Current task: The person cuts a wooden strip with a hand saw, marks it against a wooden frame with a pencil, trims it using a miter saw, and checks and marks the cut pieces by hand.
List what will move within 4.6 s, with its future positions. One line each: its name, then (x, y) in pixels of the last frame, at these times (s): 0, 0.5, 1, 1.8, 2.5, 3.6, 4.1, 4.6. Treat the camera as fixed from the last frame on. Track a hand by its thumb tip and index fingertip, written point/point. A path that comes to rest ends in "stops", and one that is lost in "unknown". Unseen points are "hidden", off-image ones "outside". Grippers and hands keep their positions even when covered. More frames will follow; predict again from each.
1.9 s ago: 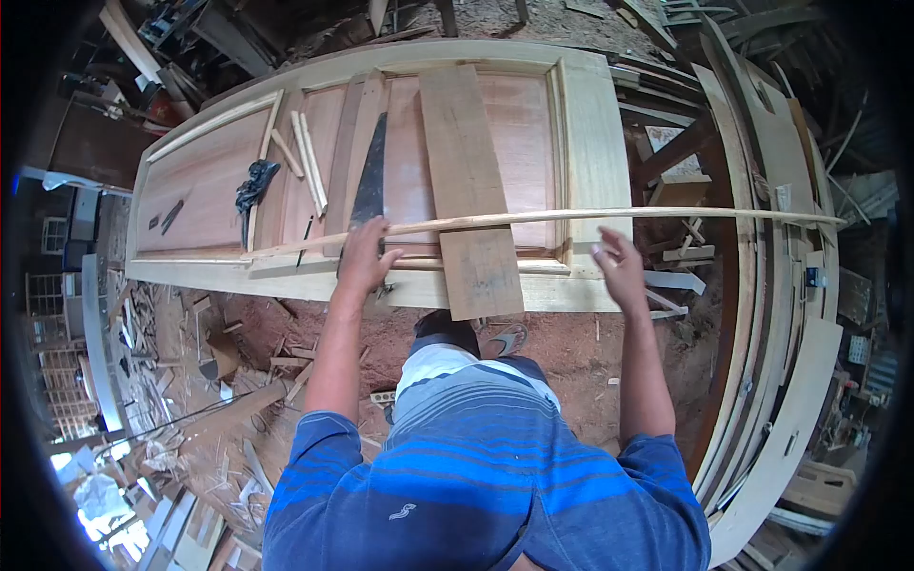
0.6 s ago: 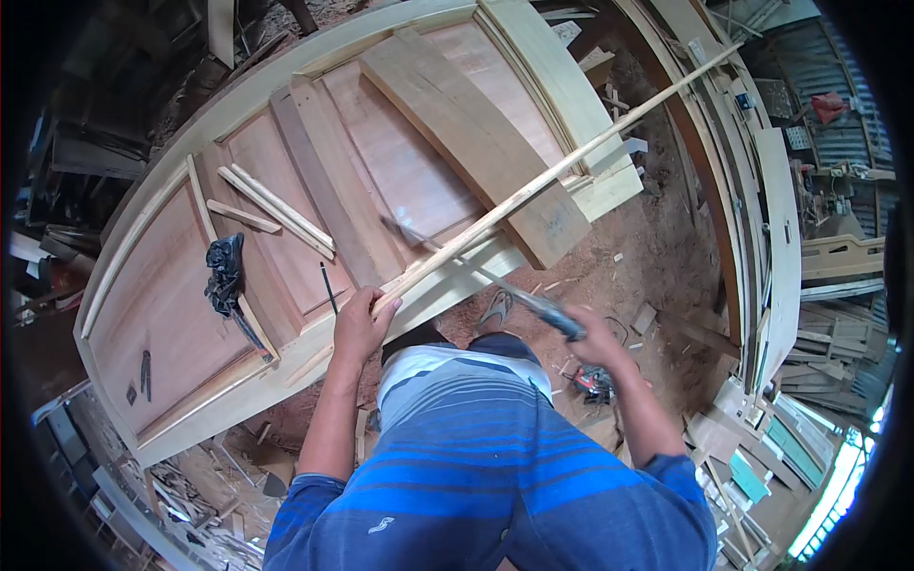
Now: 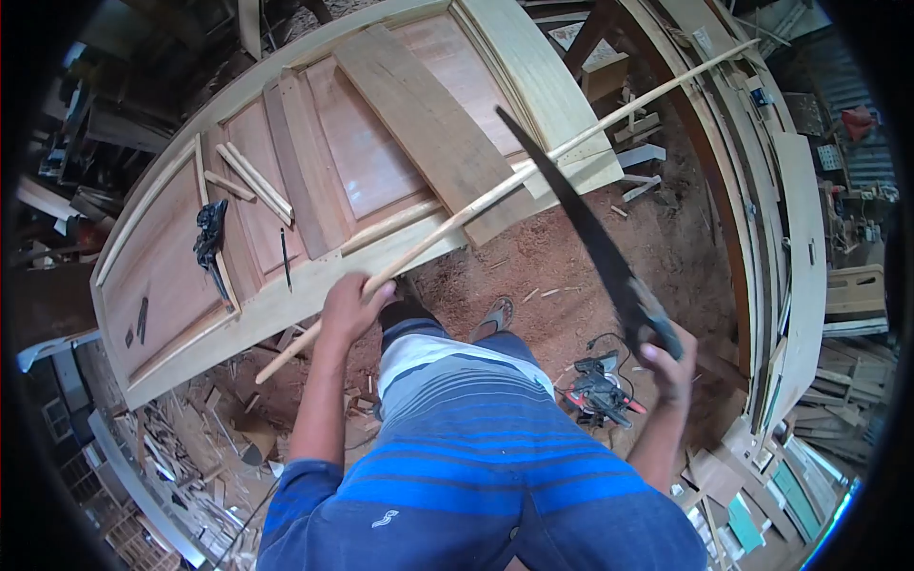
hand saw: (600, 250) (530, 270) (525, 271) (537, 281) (521, 266) (531, 278) (514, 252) (496, 235)
long wooden strip: (507, 186) (518, 179) (508, 179) (514, 170) stops
left hand: (391, 287)/(369, 286) (461, 207)/(447, 220) (460, 202)/(444, 217) (454, 192)/(440, 207) stops
right hand: (649, 350)/(644, 332) (562, 332)/(565, 331) (557, 331)/(572, 300) (560, 346)/(570, 306) (540, 324)/(550, 287) (552, 336)/(559, 300) (535, 313)/(542, 279) (521, 297)/(530, 262)

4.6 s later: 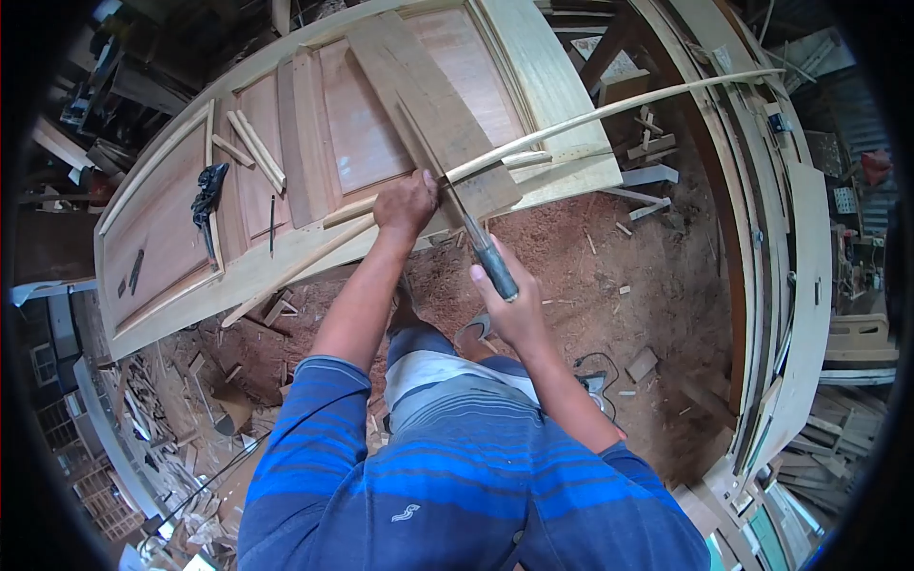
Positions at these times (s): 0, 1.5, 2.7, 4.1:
hand saw: (460, 210) (498, 282) (475, 271) (476, 270)
right hand: (481, 280)/(499, 247) (517, 350)/(530, 312) (491, 333)/(508, 294) (496, 338)/(508, 304)

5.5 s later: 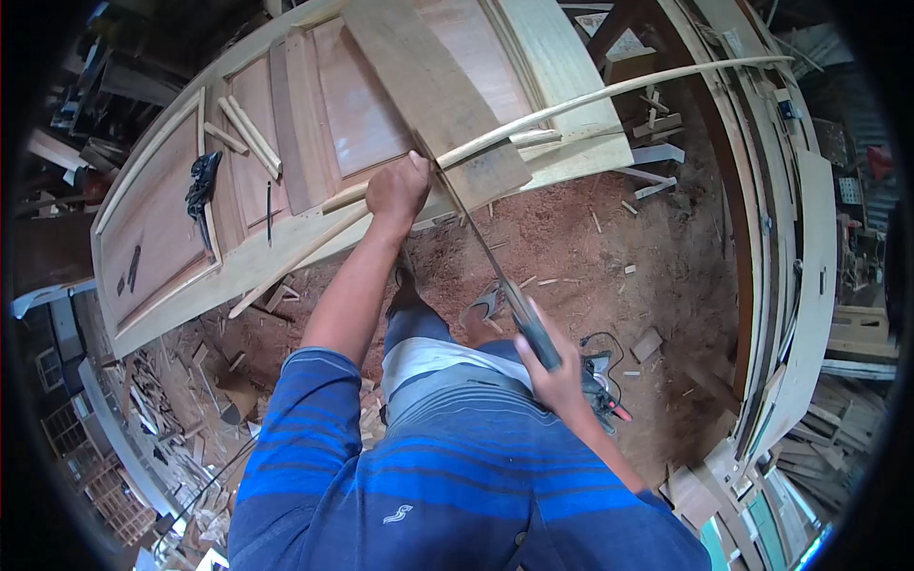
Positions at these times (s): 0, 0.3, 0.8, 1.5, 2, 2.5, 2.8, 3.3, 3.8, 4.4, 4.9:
hand saw: (497, 267) (483, 246) (498, 273) (483, 243) (503, 280) (528, 298) (497, 187) (310, 90) (322, 111) stops
long wooden strip: (507, 130) (510, 128) (508, 126) (516, 123) (525, 115) (628, 93) stops
medium-length wooden strip: hidden hidden hidden hidden hidden (305, 260) (270, 293) (183, 210) (241, 180) (307, 246) (442, 427)
left hand: (416, 154)/(410, 179) (415, 150)/(409, 175) (411, 148)/(407, 171) (413, 150)/(408, 174) (411, 146)/(406, 171) (386, 158)/(386, 181) (314, 174)/(334, 211) (191, 187)/(228, 190) (210, 163)/(231, 165) (225, 164)/(244, 137) (407, 411)/(407, 381)
right hand: (519, 339)/(531, 301) (508, 325)/(522, 286) (522, 348)/(537, 309) (507, 317)/(520, 278) (531, 369)/(547, 333) (571, 402)/(583, 358) (526, 307)/(550, 241) (310, 147)/(303, 109) (281, 205)/(287, 196) (364, 294)/(382, 279) (437, 422)/(455, 403)

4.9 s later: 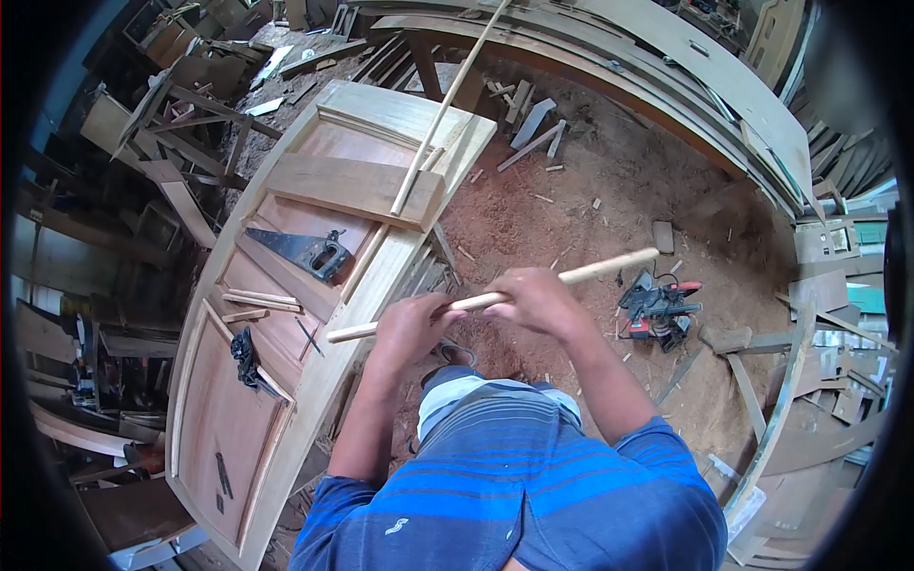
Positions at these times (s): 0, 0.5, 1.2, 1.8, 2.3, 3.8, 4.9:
long wooden strip: (447, 100) (447, 100) (447, 100) (457, 71) (502, 37) outside outside
medium-length wooden strip: (486, 300) (483, 274) (413, 206) (316, 253) (319, 254) (327, 250) (327, 250)
short wooden molding strip: (376, 240) (376, 240) (376, 240) (376, 240) (376, 240) (376, 240) (430, 198)
left hand: (463, 320)/(448, 305) (419, 308)/(404, 301) (359, 244)/(352, 254) (345, 279)/(343, 285) (358, 273)/(348, 276) (309, 337)/(305, 341) (436, 138)/(425, 143)
right hand: (489, 314)/(491, 295) (621, 232)/(628, 206) (501, 115)/(504, 118) (427, 127)/(427, 129) (490, 54)/(492, 58) (380, 212)/(363, 207) (542, 104)/(544, 106)

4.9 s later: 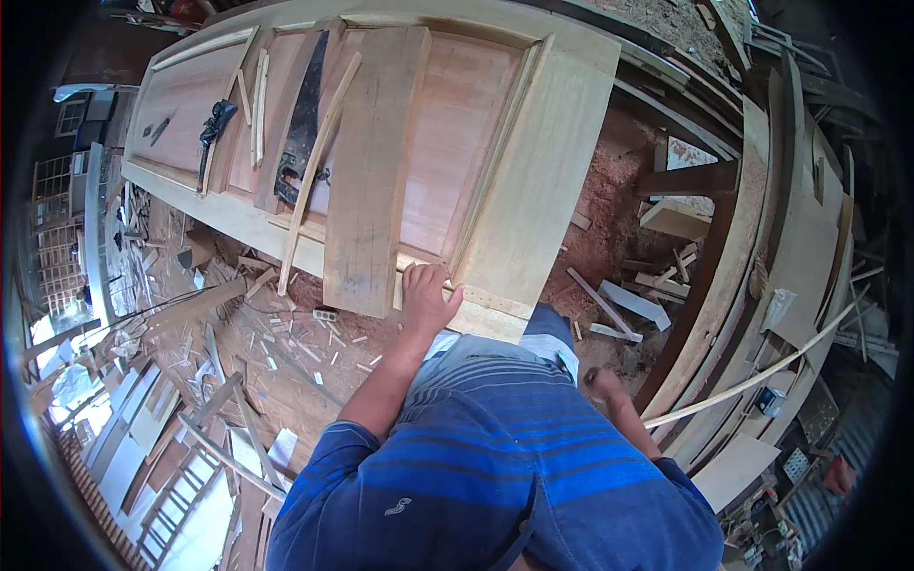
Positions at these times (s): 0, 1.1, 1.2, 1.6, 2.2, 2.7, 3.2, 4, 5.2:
short wooden molding strip: (414, 267) (508, 134) (510, 131) (518, 135) (522, 139) (523, 138) (523, 140) (522, 140) (516, 146)
dark pencil: hidden (546, 65) (548, 59) (564, 2) (545, 8) (539, 13) (532, 13) (530, 12) (557, 0)
left hand: (460, 289)/(447, 277) (510, 177)/(490, 159) (524, 129)/(507, 116) (521, 120)/(511, 117) (519, 121)/(511, 120) stops
right hand: (587, 380)/(587, 379) (539, 80)/(534, 59) (542, 75)/(536, 55) outside/(556, 0) (531, 14)/(536, 22) (536, 24)/(538, 27) (534, 24)/(541, 26) (531, 24)/(538, 29) (529, 3)/(528, 12)

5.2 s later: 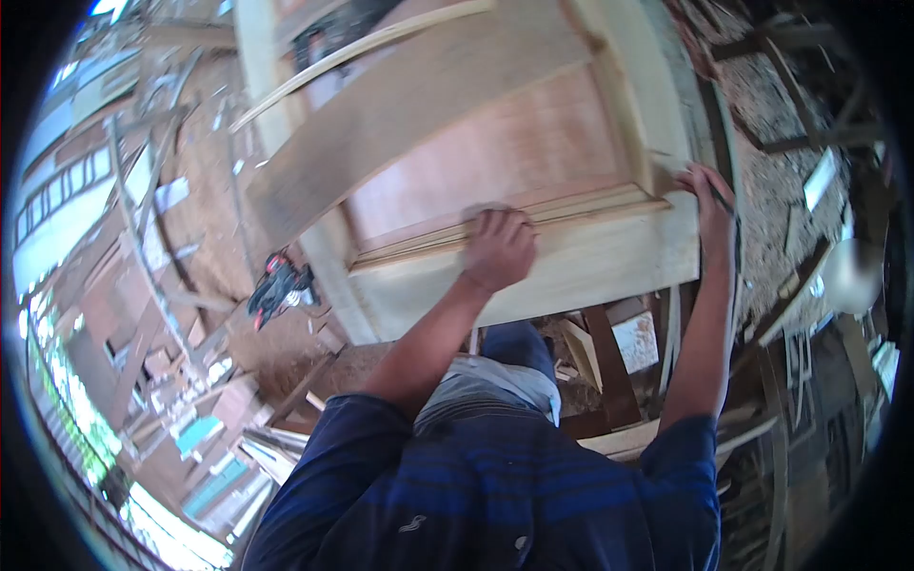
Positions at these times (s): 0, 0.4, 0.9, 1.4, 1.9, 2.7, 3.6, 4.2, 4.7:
short wooden molding strip: (521, 227) (493, 236) (512, 232) (415, 366) (254, 315) (183, 285) (140, 251) (147, 282) (163, 315)
dark pencil: (718, 197) (679, 234) (688, 237) (641, 445) (300, 356) (161, 268) (142, 252) (143, 283) (160, 310)
left hand: (535, 241)/(528, 230) (531, 242)/(526, 230) (534, 247)/(527, 235) (408, 358)/(399, 335) (249, 344)/(246, 325) (191, 317)/(193, 308) (146, 266)/(151, 264) (147, 280)/(153, 275) (156, 302)/(162, 301)
right hand: (699, 170)/(686, 166) (664, 207)/(674, 196) (669, 213)/(681, 205) (617, 378)/(655, 363) (267, 332)/(272, 282) (165, 283)/(170, 274) (142, 250)/(141, 247) (142, 285)/(149, 284) (157, 311)/(167, 312)

